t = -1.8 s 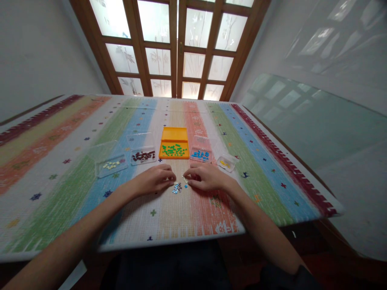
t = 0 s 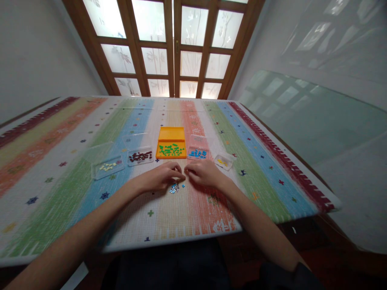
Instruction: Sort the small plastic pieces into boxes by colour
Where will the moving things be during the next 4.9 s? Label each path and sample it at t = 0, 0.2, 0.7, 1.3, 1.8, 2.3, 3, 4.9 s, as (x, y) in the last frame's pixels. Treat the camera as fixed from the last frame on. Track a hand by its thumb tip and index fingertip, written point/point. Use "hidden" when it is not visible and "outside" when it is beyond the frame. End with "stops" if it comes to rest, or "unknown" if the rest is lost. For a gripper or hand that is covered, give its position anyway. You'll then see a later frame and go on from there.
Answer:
small white plastic piece: (184, 176) (183, 175) (183, 173) (181, 174) (175, 174) (168, 171) (153, 172) hidden
left hand: (176, 180)/(182, 186) (176, 181)/(182, 187) (175, 180)/(183, 181) (177, 183)/(180, 186) (170, 179)/(170, 185) (166, 177)/(166, 181) (148, 173)/(149, 176) unknown

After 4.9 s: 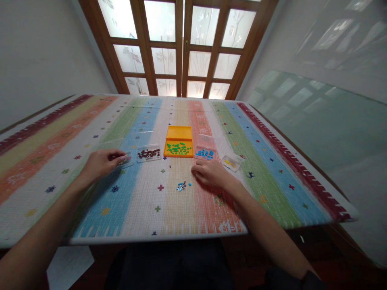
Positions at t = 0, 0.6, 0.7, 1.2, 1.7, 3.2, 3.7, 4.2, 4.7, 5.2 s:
small dark brown plastic piece: (170, 167) (170, 167) (170, 167) (170, 167) (170, 167) (170, 167) (168, 167) (166, 166) (146, 151) hidden

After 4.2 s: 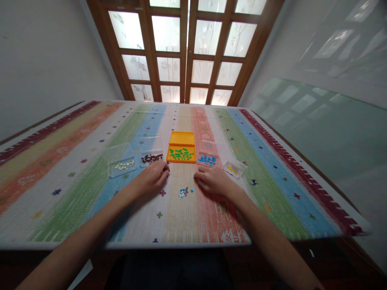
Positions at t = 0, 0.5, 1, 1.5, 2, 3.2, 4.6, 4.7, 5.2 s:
small dark brown plastic piece: (169, 171) (150, 155) hidden hidden hidden hidden hidden hidden hidden
pinch of small blue plastic pieces: (182, 191) (182, 191) (182, 191) (182, 191) (182, 191) (182, 191) (183, 182) stops
left hand: (167, 171)/(168, 174) (152, 154)/(149, 159) (157, 158)/(154, 163) (158, 157)/(158, 162) (187, 198)/(187, 192) (181, 188)/(181, 191) (181, 180)/(178, 186) stops
right hand: (199, 179)/(198, 181) (199, 179)/(198, 181) (199, 179)/(198, 181) (199, 179)/(199, 182) (199, 180)/(198, 183) (195, 186)/(192, 188) (188, 181)/(185, 182) stops

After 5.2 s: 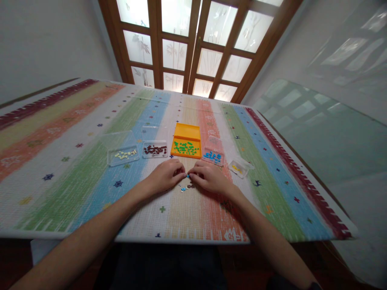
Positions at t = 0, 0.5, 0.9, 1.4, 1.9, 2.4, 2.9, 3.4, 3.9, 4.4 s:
pinch of small blue plastic pieces: (187, 176) (185, 175) (187, 172) (185, 171) (189, 171) (195, 170) (198, 167) (217, 154) stops
left hand: (186, 175)/(182, 177) (180, 165)/(177, 173) (180, 167)/(178, 174) (178, 175)/(183, 179) (174, 168)/(177, 170) (174, 168)/(176, 171) (175, 170)/(175, 175) (175, 172)/(175, 178) stops
right hand: (190, 175)/(188, 178) (185, 177)/(184, 177) (189, 174)/(188, 176) (187, 174)/(182, 173) (191, 173)/(190, 175) (200, 173)/(195, 175) (202, 167)/(198, 170) (220, 157)/(215, 157) stops

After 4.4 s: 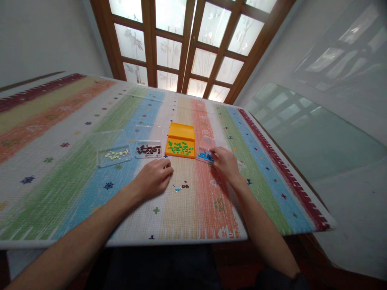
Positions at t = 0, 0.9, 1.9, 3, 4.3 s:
small blue plastic piece: (178, 189) (178, 189) (178, 189) (178, 190) (206, 151)
right hand: (212, 155)/(208, 154) (214, 159)/(205, 153) (213, 160)/(206, 153) (180, 191)/(178, 192) (204, 155)/(203, 153)

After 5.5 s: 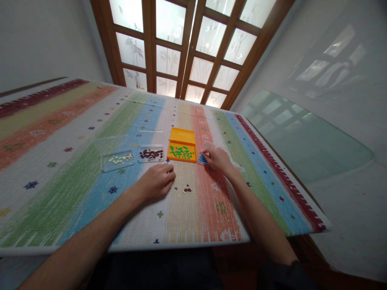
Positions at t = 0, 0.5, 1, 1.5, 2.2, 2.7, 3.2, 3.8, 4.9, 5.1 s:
pinch of dark brown plastic pieces: (187, 189) (187, 189) (187, 189) (185, 187) (184, 185) (189, 182) (185, 185) (182, 181) (166, 158) (158, 147)
left hand: (172, 179)/(170, 185) (175, 183)/(176, 188) (179, 184)/(180, 187) (179, 184)/(178, 186) (179, 186)/(182, 186) (184, 186)/(190, 191) (181, 187)/(181, 192) (177, 185)/(177, 192) (162, 160)/(164, 160) (155, 148)/(157, 148)
right hand: (205, 155)/(203, 156) (197, 181)/(193, 178) (186, 191)/(189, 186) (186, 190)/(187, 188) (187, 185)/(185, 187) (194, 176)/(191, 178) (195, 180)/(191, 182) (194, 182)/(190, 184) stops

